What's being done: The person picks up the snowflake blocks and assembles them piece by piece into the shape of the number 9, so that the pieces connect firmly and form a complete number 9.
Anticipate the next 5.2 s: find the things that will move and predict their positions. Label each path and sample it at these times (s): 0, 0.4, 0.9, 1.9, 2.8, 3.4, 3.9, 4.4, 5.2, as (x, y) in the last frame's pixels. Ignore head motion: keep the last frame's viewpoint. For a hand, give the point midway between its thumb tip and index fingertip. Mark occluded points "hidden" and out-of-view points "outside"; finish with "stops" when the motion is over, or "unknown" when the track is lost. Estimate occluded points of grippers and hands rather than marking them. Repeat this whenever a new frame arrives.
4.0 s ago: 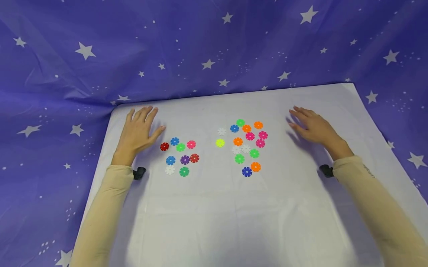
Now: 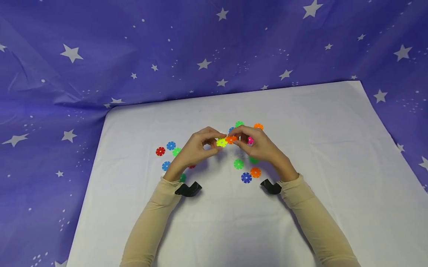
pink snowflake block: (251, 140) (251, 140) (251, 140) (251, 140) (251, 140) (252, 141) (239, 136) (236, 136) (234, 137)
right hand: (231, 141) (230, 139) (231, 142) (232, 142) (250, 139) (251, 142) (239, 138) (235, 136) (233, 138)

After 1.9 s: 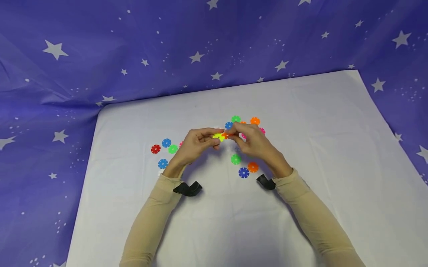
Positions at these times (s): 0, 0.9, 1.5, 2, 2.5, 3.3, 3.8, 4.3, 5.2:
yellow snowflake block: (219, 136) (215, 137) (215, 139) (213, 137) (211, 135) (209, 136) stops
orange snowflake block: (225, 136) (222, 132) (222, 134) (219, 133) (220, 134) (219, 134) stops
pink snowflake block: (243, 136) (243, 136) (247, 136) (234, 132) (230, 132) (229, 134) (228, 134) (228, 134) (223, 131)
right hand: (227, 138) (246, 134) (247, 137) (234, 134) (230, 132) (228, 134) (227, 134) (227, 133) (256, 132)

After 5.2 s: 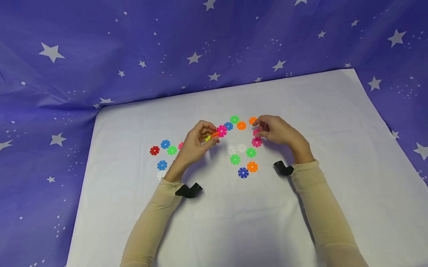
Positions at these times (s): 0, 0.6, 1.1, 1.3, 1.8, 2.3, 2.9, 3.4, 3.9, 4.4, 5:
yellow snowflake block: (207, 138) (207, 143) (208, 142) (210, 144) (211, 146) (211, 146) (211, 146) (212, 148) (212, 149) (207, 147) (209, 152)
pink snowflake block: (257, 133) (257, 130) (234, 128) (233, 129) (229, 130) (229, 130) (229, 129) (229, 131) (229, 131) (225, 131) (225, 132)
right hand: (254, 132) (257, 132) (237, 130) (235, 130) (233, 132) (233, 130) (232, 130) (231, 134) (228, 134) (248, 122) (254, 126)

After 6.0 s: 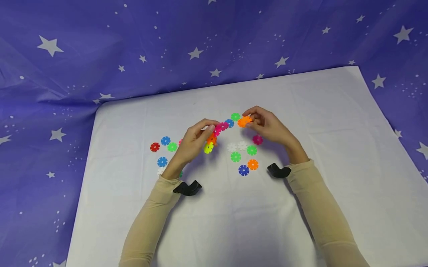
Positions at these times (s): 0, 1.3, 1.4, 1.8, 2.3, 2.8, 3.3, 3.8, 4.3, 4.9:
yellow snowflake block: (209, 148) (208, 151) (208, 151) (208, 152) (209, 153) (204, 152) (205, 151) (206, 153) (207, 156) (212, 158)
orange snowflake block: (212, 139) hidden hidden hidden hidden hidden hidden (207, 147) (207, 150) (210, 151)
pink snowflake block: (216, 131) (211, 134) (211, 134) (211, 134) (210, 135) (206, 136) (206, 133) (206, 135) (207, 137) (209, 140)
pink snowflake block: (223, 126) (222, 130) (222, 130) (221, 131) (221, 133) (216, 131) (214, 129) (214, 131) (215, 133) (216, 135)
orange snowflake block: (247, 119) (234, 128) (234, 128) (233, 129) (231, 132) (225, 128) (222, 124) (222, 126) stops
magenta snowflake block: (257, 139) (257, 139) (257, 139) (257, 139) (257, 139) (257, 139) (257, 139) (258, 139) (255, 135) (237, 128)
left hand: (216, 127) (220, 134) (220, 134) (220, 135) (221, 135) (217, 132) (213, 124) (215, 125) (218, 130) (221, 130)
right hand: (245, 121) (233, 128) (233, 128) (233, 128) (230, 131) (236, 127) (251, 140) (256, 141) (253, 137) (235, 131)

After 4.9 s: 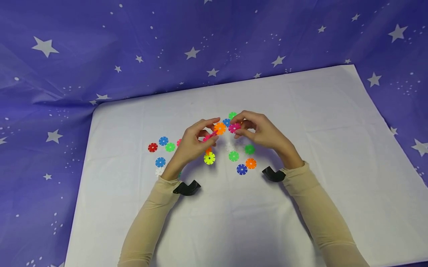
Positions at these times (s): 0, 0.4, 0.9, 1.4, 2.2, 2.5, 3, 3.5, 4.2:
yellow snowflake block: (209, 158) (210, 160) (210, 161) (207, 162) (206, 162) (205, 163) (203, 162) (205, 163) (196, 158)
orange snowflake block: (208, 151) (209, 152) (209, 153) (206, 155) (206, 157) (204, 155) (203, 155) (205, 155) (195, 150)
pink snowflake block: (207, 139) (207, 140) (208, 141) hidden hidden hidden hidden hidden (194, 141)
pink snowflake block: (213, 134) (213, 136) (214, 136) (210, 137) (208, 140) (209, 137) (208, 136) (206, 139) (197, 133)
orange snowflake block: (220, 128) (220, 130) (220, 132) (219, 133) (218, 134) (217, 133) (216, 132) (216, 133) (205, 127)
magenta snowflake block: (234, 128) (231, 129) (230, 131) (228, 133) (226, 134) (226, 132) (226, 131) (224, 134) (214, 126)
left hand: (219, 130) (219, 132) (220, 133) (220, 134) (219, 135) (218, 134) (217, 134) (218, 135) (207, 128)
right hand: (233, 130) (228, 132) (228, 133) (227, 134) (225, 133) (225, 133) (226, 133) (223, 134) (231, 142)

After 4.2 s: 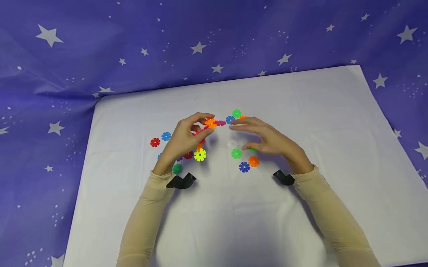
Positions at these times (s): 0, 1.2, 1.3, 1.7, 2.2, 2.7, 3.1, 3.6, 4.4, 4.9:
yellow snowflake block: (200, 154) (198, 154) (199, 154) (201, 155) (203, 156) (203, 158) (202, 158) (205, 160) (209, 161) (206, 156)
orange snowflake block: (199, 147) (197, 146) (198, 146) (200, 147) (201, 148) (201, 148) (201, 150) (203, 152) (206, 152) (203, 149)
pink snowflake block: (199, 138) (198, 137) (199, 137) (201, 139) (202, 141) (201, 140) (204, 143) (205, 145) (207, 147) (203, 142)
magenta snowflake block: (221, 123) (218, 122) (218, 121) (217, 119) (217, 120) (219, 121) (220, 125) (219, 126) (221, 127) (211, 121)
light green snowflake block: (236, 154) (239, 132) (238, 132) (239, 136) (240, 136) (238, 124) (232, 124) (229, 126) (230, 127) (220, 118)
dark blue snowflake block: (244, 167) (246, 154) stops
orange snowflake block: (253, 161) (255, 149) stops
left hand: (213, 124) (210, 123) (211, 123) (213, 122) (213, 123) (213, 121) (217, 126) (219, 128) (220, 129) (212, 123)
right hand: (235, 139) (242, 142) (241, 137) (241, 135) (239, 137) (236, 122) (231, 122) (228, 124) (227, 126) (231, 122)

